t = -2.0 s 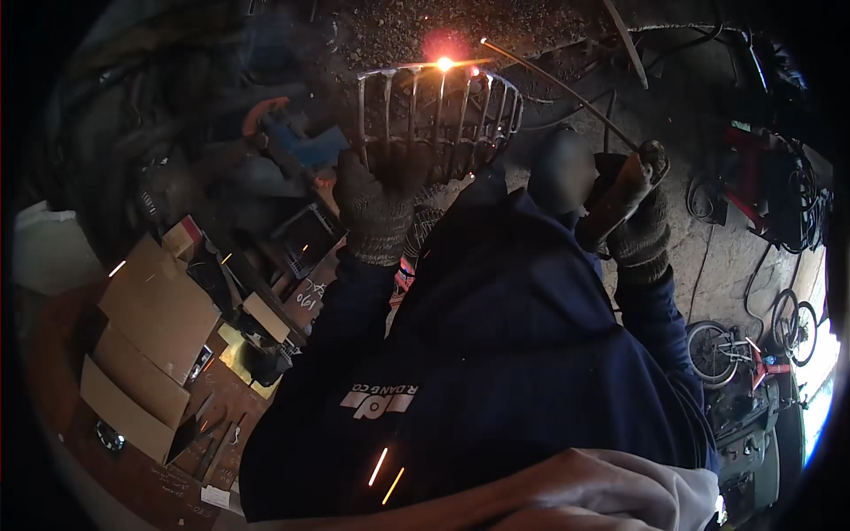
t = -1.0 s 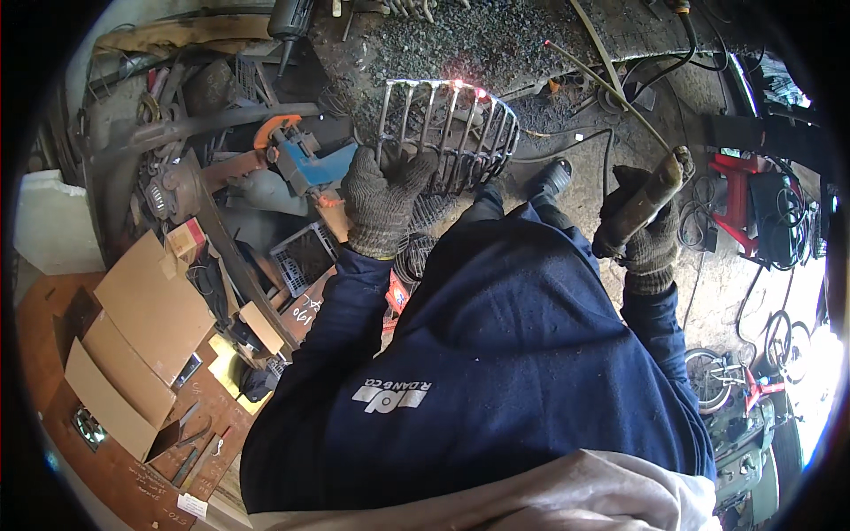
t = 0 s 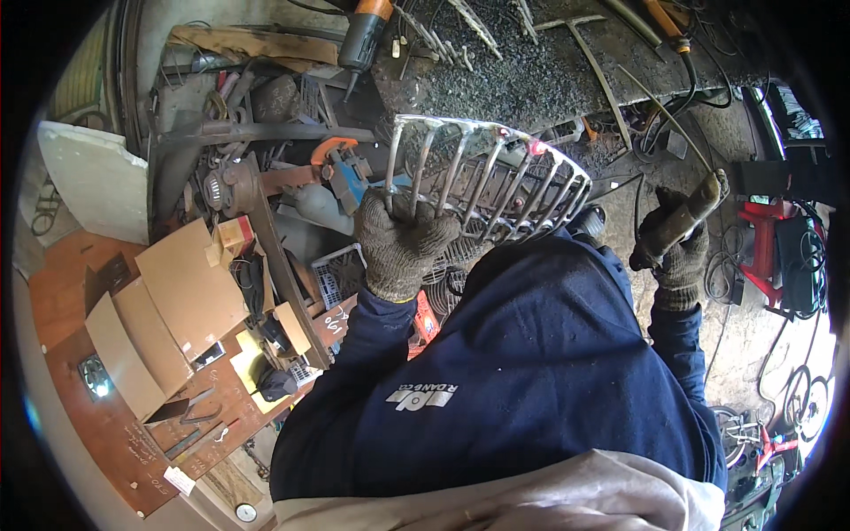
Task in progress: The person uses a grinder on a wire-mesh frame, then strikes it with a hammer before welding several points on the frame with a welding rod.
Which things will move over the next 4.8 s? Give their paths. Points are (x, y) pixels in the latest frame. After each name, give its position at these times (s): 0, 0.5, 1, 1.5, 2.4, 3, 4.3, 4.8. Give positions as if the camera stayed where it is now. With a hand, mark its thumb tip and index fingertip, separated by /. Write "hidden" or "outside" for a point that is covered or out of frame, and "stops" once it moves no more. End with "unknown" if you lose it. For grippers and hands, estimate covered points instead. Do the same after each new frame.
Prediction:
curved metal wire cage frame: (483, 179) (477, 166) (473, 158) (468, 159) (449, 155) (437, 159) (453, 170) (463, 161)
welding electrode holder with rod: (685, 215) (687, 208) (690, 202) (729, 214) hidden hidden hidden hidden
T-shaped metal chipping hammer: (594, 66) (594, 66) (594, 66) (594, 66) (594, 66) (594, 66) (571, 61) (553, 51)
left hand: (452, 221)/(403, 207) (435, 194)/(396, 192) (441, 191)/(407, 189) (449, 196)/(410, 182) (412, 179)/(380, 154) (401, 188)/(366, 168) (435, 192)/(413, 192) (445, 176)/(422, 173)
right hand: (655, 227)/(666, 193) (656, 214)/(667, 185) (657, 209)/(668, 182) (702, 212)/(711, 182) unknown

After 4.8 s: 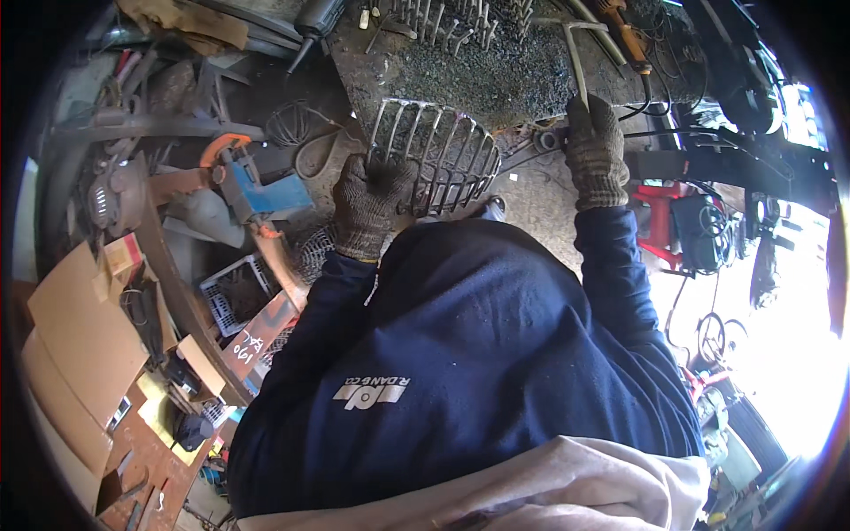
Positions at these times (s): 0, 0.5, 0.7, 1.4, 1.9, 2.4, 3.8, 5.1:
T-shaped metal chipping hammer: (576, 64) (586, 112) (520, 129) (500, 140) (502, 139) (503, 142) (472, 143) (480, 134)
right hand: (575, 102)/(578, 101) (575, 147)/(574, 132) (526, 171)/(522, 160) (510, 192)/(517, 165) (509, 191)/(515, 162) (508, 195)/(514, 167) (497, 182)/(497, 150) (501, 178)/(507, 154)

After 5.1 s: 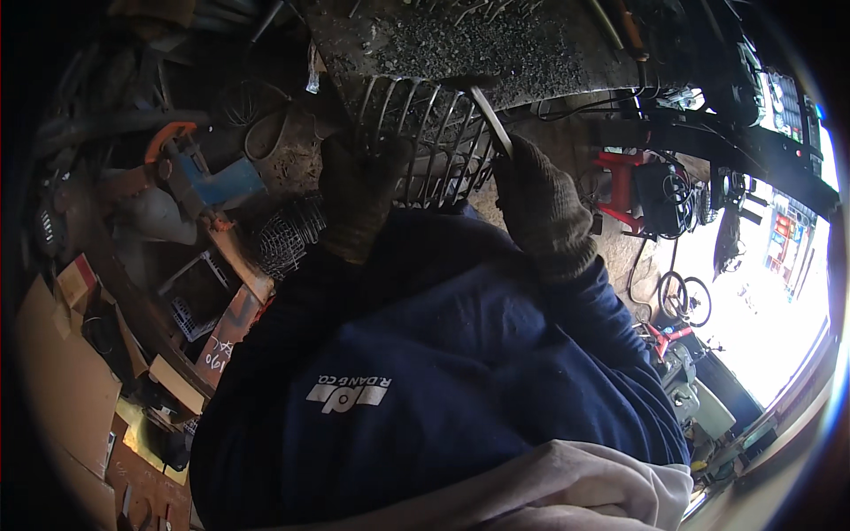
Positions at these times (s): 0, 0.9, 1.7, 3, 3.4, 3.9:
curved metal wire cage frame: (425, 141) (380, 158) (387, 151) (405, 146) (405, 151) (353, 145)
T-shaped metal chipping hammer: (490, 117) (590, 102) (597, 94) (577, 69) (577, 82) (577, 82)
left hand: (406, 145)/(371, 144) (257, 195)/(275, 178) (336, 193)/(284, 175) (330, 153)/(324, 115) (320, 157)/(306, 138) (271, 153)/(260, 130)
right hand: (507, 164)/(510, 137) (573, 131)/(560, 126) (576, 122)/(572, 115) (571, 97)/(591, 82) (610, 117)/(619, 110) (665, 124)/(663, 127)

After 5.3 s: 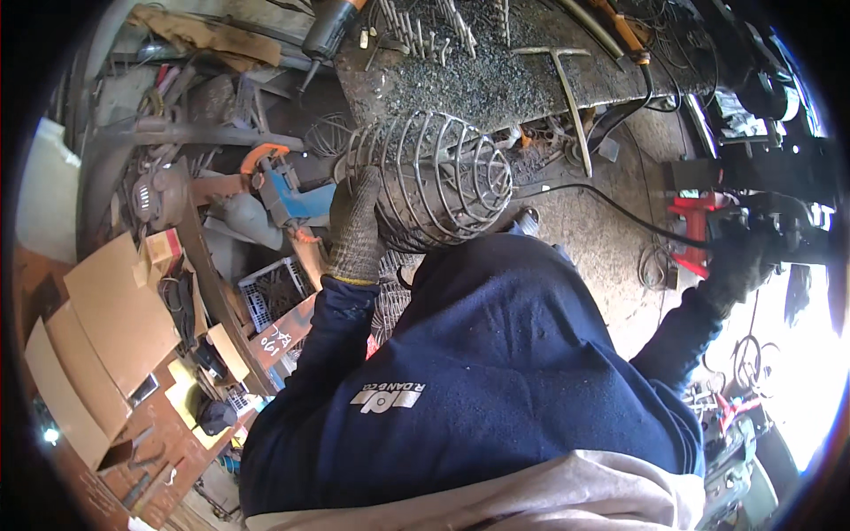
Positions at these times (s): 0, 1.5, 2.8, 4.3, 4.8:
welding electrode holder with rod: (768, 239) (523, 210) (513, 207) (508, 205) (506, 204)
left hand: (367, 177)/(371, 167) (372, 176)/(376, 170) (380, 189)/(377, 174) (376, 191)/(379, 170) (381, 179)/(385, 172)
right hand: (761, 214)/(774, 206) (514, 241)/(532, 195) (503, 237)/(513, 201) (507, 227)/(505, 197) (503, 237)/(497, 189)

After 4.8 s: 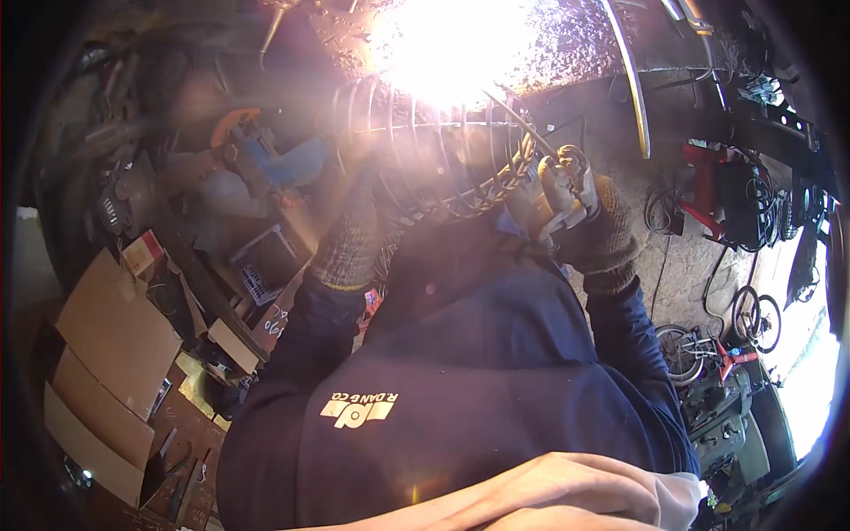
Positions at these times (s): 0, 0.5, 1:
left hand: (383, 154)/(385, 142) (370, 154)/(383, 148) (385, 181)/(376, 136)
right hand: (539, 218)/(536, 163) (553, 201)/(548, 152) (540, 217)/(554, 167)

